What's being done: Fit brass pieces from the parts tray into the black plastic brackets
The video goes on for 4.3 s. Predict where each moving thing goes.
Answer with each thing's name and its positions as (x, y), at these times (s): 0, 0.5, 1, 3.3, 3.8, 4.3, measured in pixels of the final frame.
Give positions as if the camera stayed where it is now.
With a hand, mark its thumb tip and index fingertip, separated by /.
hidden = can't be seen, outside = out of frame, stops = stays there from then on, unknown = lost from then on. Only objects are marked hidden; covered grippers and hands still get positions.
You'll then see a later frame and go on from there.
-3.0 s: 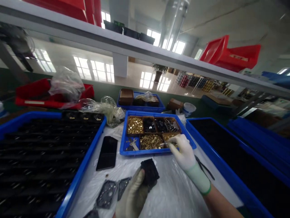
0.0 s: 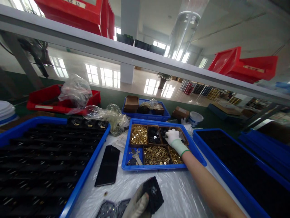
black plastic bracket: (153, 194) (150, 190) (149, 193) (145, 189) (145, 191) (146, 192)
left hand: (143, 194)/(148, 182) (138, 183)/(149, 181) (140, 186)/(150, 180) (141, 187)/(146, 175) (141, 189)/(147, 175) (141, 188)/(147, 177)
right hand: (164, 139)/(166, 136) (166, 144)/(164, 146) (153, 183)/(152, 190) (154, 178)/(153, 183) (152, 184)/(150, 191) (153, 186)/(146, 184)

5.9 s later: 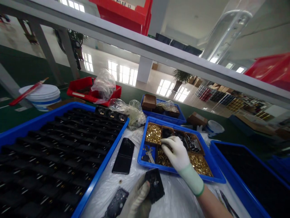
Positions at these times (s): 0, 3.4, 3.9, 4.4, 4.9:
left hand: (146, 180)/(154, 170) (143, 178)/(150, 172) (157, 197)/(154, 170) (159, 200)/(155, 171) (159, 198)/(156, 172)
right hand: (163, 147)/(159, 144) (172, 156)/(171, 156) (166, 189)/(161, 189) (160, 194)/(157, 195) (164, 192)/(161, 193)

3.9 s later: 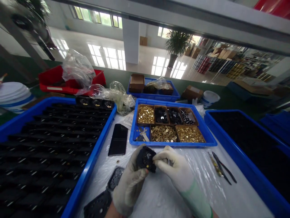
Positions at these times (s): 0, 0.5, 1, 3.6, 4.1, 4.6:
small brass piece: (148, 166) (149, 166) (150, 166) hidden (141, 162) (143, 163)
right hand: (157, 161)/(152, 162) (153, 166)/(149, 167) (156, 163)/(152, 165) (180, 135)/(179, 135) (181, 134)/(180, 135) (178, 140)/(176, 138)

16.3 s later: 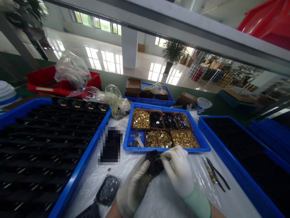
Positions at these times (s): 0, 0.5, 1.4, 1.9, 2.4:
right hand: (165, 156)/(162, 160) (162, 158)/(160, 162) (172, 128)/(170, 130) (170, 121)/(173, 121) (170, 127)/(169, 130)

